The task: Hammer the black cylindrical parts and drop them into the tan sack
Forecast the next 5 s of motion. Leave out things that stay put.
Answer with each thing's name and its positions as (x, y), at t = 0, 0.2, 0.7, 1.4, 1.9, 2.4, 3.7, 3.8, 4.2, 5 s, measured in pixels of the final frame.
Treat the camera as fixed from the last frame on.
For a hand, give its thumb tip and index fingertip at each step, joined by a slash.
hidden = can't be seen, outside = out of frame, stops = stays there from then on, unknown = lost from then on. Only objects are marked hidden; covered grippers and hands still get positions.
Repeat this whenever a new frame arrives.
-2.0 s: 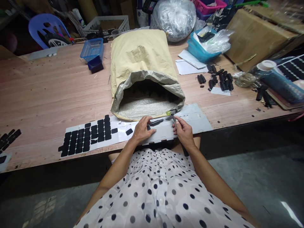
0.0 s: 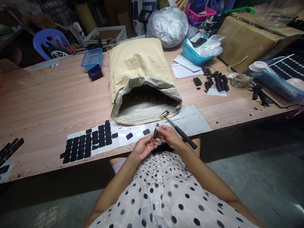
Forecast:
black cylindrical part: (156, 132) (156, 132) (156, 132) (156, 132) (155, 133) (155, 135) (147, 129) (147, 128) (150, 127) (152, 126)
left hand: (154, 135)/(155, 137) (154, 135)/(155, 137) (155, 136)/(156, 138) (156, 135)/(156, 138) (156, 134)/(155, 136) (158, 136)/(154, 138) (152, 131)/(145, 127) (153, 131)/(146, 127) (152, 129)/(151, 127) (153, 126)/(152, 131)
right hand: (154, 127)/(158, 132) (154, 127)/(158, 132) (154, 127)/(159, 132) (155, 127)/(158, 133) (155, 129)/(157, 135) (153, 131)/(157, 135) (174, 128)/(173, 125) (174, 129)/(173, 126) (174, 130)/(172, 128) (174, 131)/(173, 129)

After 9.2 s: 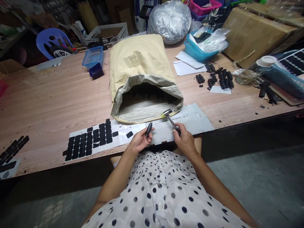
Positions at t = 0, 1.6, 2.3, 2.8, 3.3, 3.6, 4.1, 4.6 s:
small mallet with black handle: (174, 126) (176, 124) (178, 128) (174, 130) (172, 131) (170, 131) (183, 122) (183, 121)
black cylindrical part: (149, 129) hidden (158, 122) (158, 122) (158, 121) (158, 121) (157, 123) (156, 123)
right hand: (174, 130)/(173, 125) (175, 129)/(175, 124) (177, 133)/(174, 128) (176, 133)/(171, 125) (175, 135)/(169, 127) (172, 135)/(166, 128) (182, 126)/(179, 119) (182, 125)/(179, 119)

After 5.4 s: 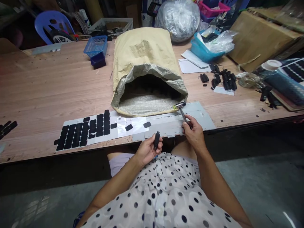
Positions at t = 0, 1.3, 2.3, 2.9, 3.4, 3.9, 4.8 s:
small mallet with black handle: (185, 118) (183, 119) (185, 119) (177, 128) (172, 130) (179, 118) (178, 119)
right hand: (183, 123)/(182, 115) (182, 124)/(180, 119) (183, 124)/(182, 116) (177, 131)/(172, 123) (174, 133)/(168, 125) (180, 120)/(175, 113) (177, 119)/(174, 113)

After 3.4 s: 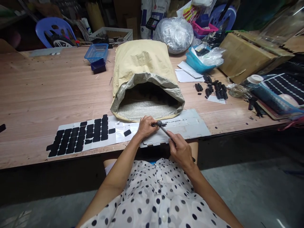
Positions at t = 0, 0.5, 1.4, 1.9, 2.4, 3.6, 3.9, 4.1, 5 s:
small mallet with black handle: (170, 136) (177, 124) (175, 124) (174, 125) (174, 126) (175, 124) (173, 129) (172, 130) (174, 130)
left hand: (158, 127)/(159, 126) (156, 124)/(158, 125) (155, 157)/(154, 156) (159, 136)/(159, 138) (132, 92)/(132, 89) (154, 126)/(154, 124) (153, 126)/(154, 125) (153, 126)/(155, 125) (156, 125)/(157, 123)
right hand: (172, 138)/(166, 130) (178, 125)/(172, 119) (174, 125)/(171, 119) (173, 126)/(171, 120) (173, 126)/(170, 121) (177, 125)/(172, 119) (173, 131)/(170, 125) (173, 133)/(168, 126) (176, 133)/(171, 127)

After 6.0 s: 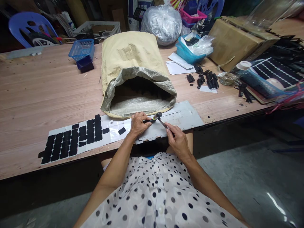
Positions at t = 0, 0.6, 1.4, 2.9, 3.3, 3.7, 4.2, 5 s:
small mallet with black handle: (166, 127) (167, 127) (164, 129) (171, 123) stops
black cylindrical part: (149, 121) (149, 121) (148, 121) (149, 121) (149, 121) (149, 120) (149, 119) (145, 115)
left hand: (150, 123)/(152, 120) (151, 121)/(152, 121) (151, 122)/(152, 121) (148, 123)/(150, 121) (148, 121)/(150, 119) (149, 123)/(150, 116) (149, 120)/(150, 119) (143, 112)/(145, 119)
right hand: (168, 129)/(162, 123) (169, 129)/(163, 122) (167, 130)/(161, 124) (172, 125)/(167, 120) (172, 125)/(167, 120) (172, 125)/(168, 120) (172, 125)/(167, 119) (172, 122)/(168, 120)

